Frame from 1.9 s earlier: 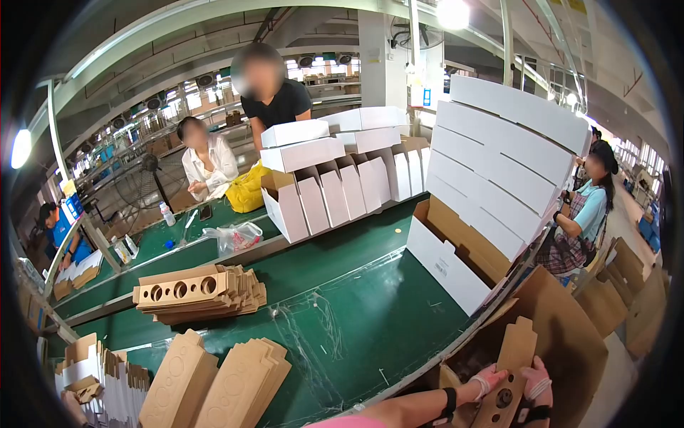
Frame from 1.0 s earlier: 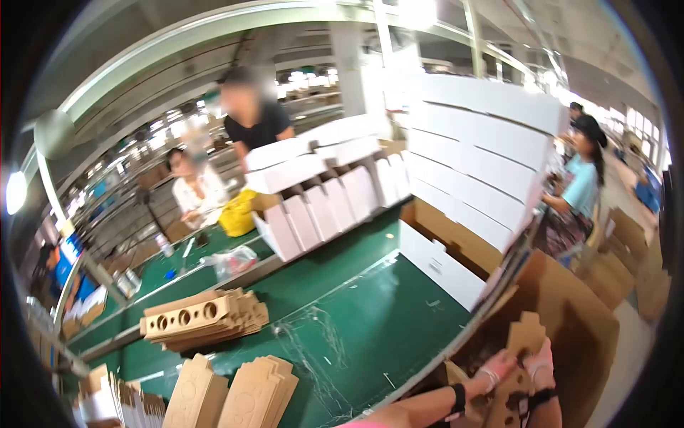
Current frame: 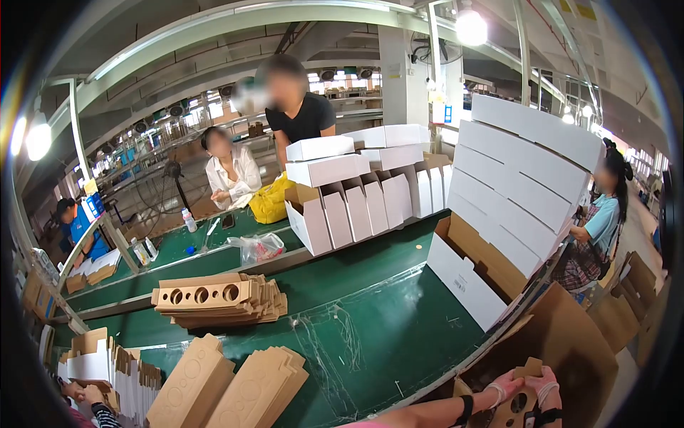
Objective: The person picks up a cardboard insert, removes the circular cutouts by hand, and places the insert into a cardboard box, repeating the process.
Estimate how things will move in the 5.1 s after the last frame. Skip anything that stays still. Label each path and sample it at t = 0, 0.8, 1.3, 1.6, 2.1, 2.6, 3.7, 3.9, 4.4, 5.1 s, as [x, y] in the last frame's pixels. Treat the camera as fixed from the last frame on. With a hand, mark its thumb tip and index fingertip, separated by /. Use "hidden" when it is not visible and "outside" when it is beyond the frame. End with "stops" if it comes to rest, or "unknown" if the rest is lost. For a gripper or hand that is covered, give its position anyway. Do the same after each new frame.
brown cardboard insert with circular cutouts: [516, 412] outside [504, 427] [511, 403] [386, 391] [372, 380] [378, 373] [379, 373] [378, 377] [381, 363]
left hand: [523, 379]/[525, 373] [514, 382]/[515, 377] [521, 378]/[524, 374] [503, 402]/[504, 401] [390, 382]/[387, 371] [345, 386]/[345, 376] [369, 403]/[352, 370] [368, 401]/[351, 370] [367, 400]/[351, 370] [328, 371]/[317, 370]
right hand: [523, 382]/[533, 369] [519, 385]/[534, 372] [531, 383]/[540, 368] [552, 363]/[556, 352] [413, 371]/[410, 357] [399, 354]/[404, 351] [386, 348]/[390, 332] [388, 348]/[392, 332] [399, 354]/[405, 338] [413, 345]/[411, 342]

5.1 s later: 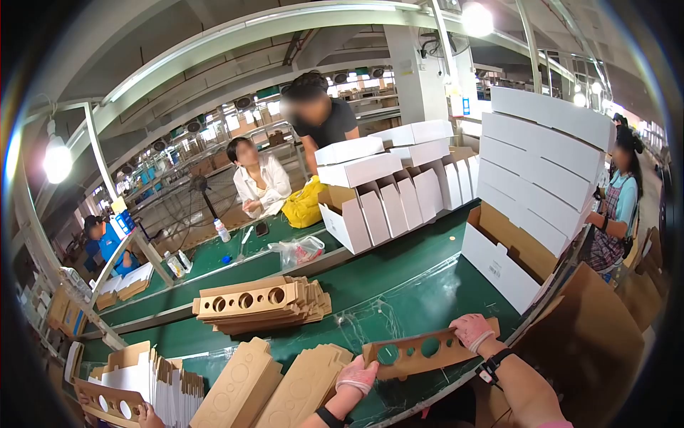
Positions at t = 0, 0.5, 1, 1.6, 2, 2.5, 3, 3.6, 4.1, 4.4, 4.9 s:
brown cardboard insert with circular cutouts: [427, 351] [427, 362] [426, 365] [430, 363] [429, 366] [411, 329] [444, 358] [429, 355] [428, 357] [434, 355] [434, 355]
left hand: [377, 363]/[366, 363] [390, 365]/[375, 348] [405, 379]/[403, 376] [411, 377]/[407, 373] [413, 378]/[409, 376] [408, 347]/[408, 348] [401, 355]/[395, 333] [403, 349]/[398, 346] [412, 370]/[400, 345] [431, 362]/[424, 339] [430, 366]/[423, 342]
right hand: [456, 331]/[453, 328] [450, 340]/[446, 338] [472, 312]/[475, 304] [474, 284]/[466, 292] [453, 305]/[455, 308] [434, 351]/[440, 343] [468, 347]/[465, 343] [460, 341]/[460, 338] [454, 361]/[458, 336] [453, 358]/[456, 337] [447, 336]/[453, 318]

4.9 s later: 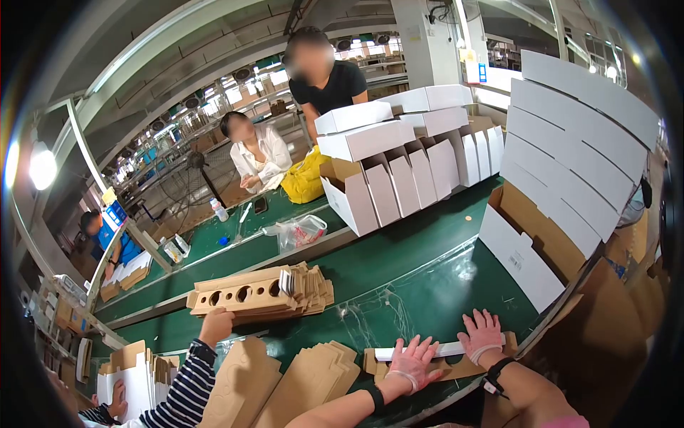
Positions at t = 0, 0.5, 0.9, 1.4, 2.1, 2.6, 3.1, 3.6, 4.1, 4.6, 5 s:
brown cardboard insert with circular cutouts: [445, 357] [445, 358] [450, 355] [459, 341] [464, 350] [464, 330] [444, 304] [419, 284] stops
left hand: [439, 371]/[433, 343] [439, 370]/[433, 343] [429, 347]/[431, 344] [426, 340]/[429, 332] [425, 348]/[430, 341] [383, 325]/[391, 325] [370, 321]/[348, 309] [409, 390]/[407, 374] [408, 381]/[407, 377] [445, 380]/[440, 377] [359, 405]/[331, 365]
right hand: [460, 336]/[468, 315] [478, 334]/[484, 316] [508, 331]/[514, 319] [518, 306]/[517, 299] [524, 295]/[519, 307] [547, 284]/[534, 300] [509, 291]/[511, 288] [482, 281]/[493, 266] [444, 368]/[443, 357] [447, 383]/[445, 379] [586, 359]/[597, 338]

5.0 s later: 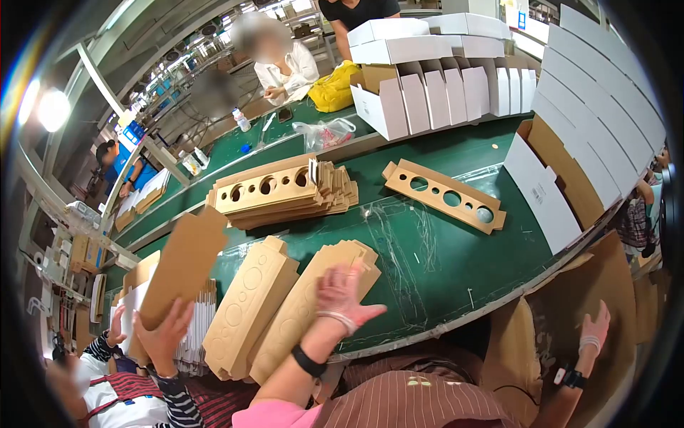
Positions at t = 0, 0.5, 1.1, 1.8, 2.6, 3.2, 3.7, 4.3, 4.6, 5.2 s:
brown cardboard insert with circular cutouts: [306, 308] [317, 302] [367, 284] [481, 265] [464, 275] [458, 274] [462, 282] [452, 279] [462, 279] [543, 316]
left hand: [378, 309]/[354, 262] [338, 316]/[315, 272] [396, 310]/[381, 256] [409, 276]/[407, 260] [404, 278]/[396, 254] [401, 276]/[389, 249] [411, 282]/[392, 257] [406, 278]/[392, 267] [412, 276]/[398, 264] [507, 319]/[508, 309]
right hand: [590, 320]/[602, 301] [569, 312]/[576, 297] [504, 284]/[505, 265] [541, 254]/[541, 231] [534, 236]/[525, 243] [529, 243]/[523, 251] [531, 253]/[521, 265] [528, 258]/[520, 271] [545, 245]/[538, 259] [576, 253]/[580, 247]

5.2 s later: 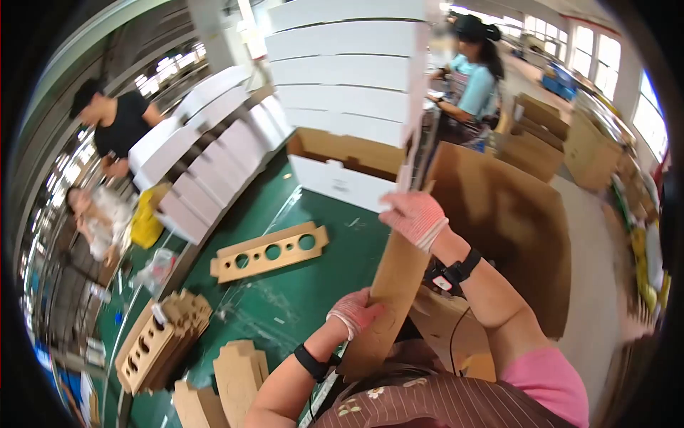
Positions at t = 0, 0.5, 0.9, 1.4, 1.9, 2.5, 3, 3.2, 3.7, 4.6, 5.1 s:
brown cardboard insert with circular cutouts: [392, 291] [453, 281] [459, 278] [462, 271] [469, 257] [467, 252] [466, 249] [465, 244] [449, 240] [456, 241] [448, 260]
left hand: [383, 307]/[380, 297] [450, 270]/[453, 263] [452, 269]/[452, 264] [458, 262]/[455, 253] [460, 263]/[453, 257] [458, 262]/[453, 260] [458, 266]/[450, 261] [460, 269]/[454, 268] [443, 257]/[443, 253] [445, 267]/[447, 261] [419, 285]/[420, 275]
right hand: [383, 217]/[388, 205] [455, 245]/[467, 233] [467, 251]/[475, 246] [464, 255]/[471, 239] [472, 255]/[484, 232] [473, 262]/[485, 238] [467, 267]/[476, 232] [463, 266]/[474, 231] [467, 271]/[467, 250] [480, 232]/[496, 214] [476, 217]/[474, 192]

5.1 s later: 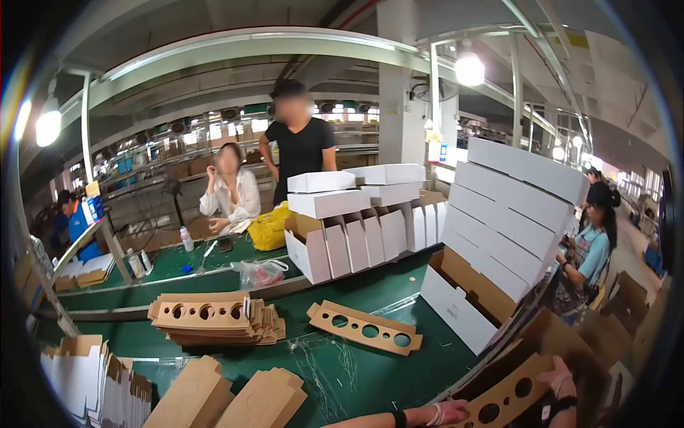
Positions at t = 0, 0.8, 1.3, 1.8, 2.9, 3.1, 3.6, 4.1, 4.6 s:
brown cardboard insert with circular cutouts: [497, 407] [501, 416] [506, 415] [464, 408] [386, 400] [385, 399] [386, 398] [383, 396] [381, 400]
left hand: [464, 416]/[469, 409] [469, 424]/[475, 420] [467, 427]/[471, 425] [432, 413]/[437, 409] [361, 397]/[362, 386] [369, 407]/[365, 386] [367, 407]/[360, 389] [331, 392]/[316, 382] [337, 401]/[337, 391]
right hand: [538, 379]/[547, 358] [556, 388]/[556, 376] [573, 394]/[570, 392] [569, 364]/[575, 354] [411, 386]/[410, 378] [410, 394]/[410, 375] [410, 391]/[406, 377] [411, 381]/[410, 376] [409, 385]/[405, 381]

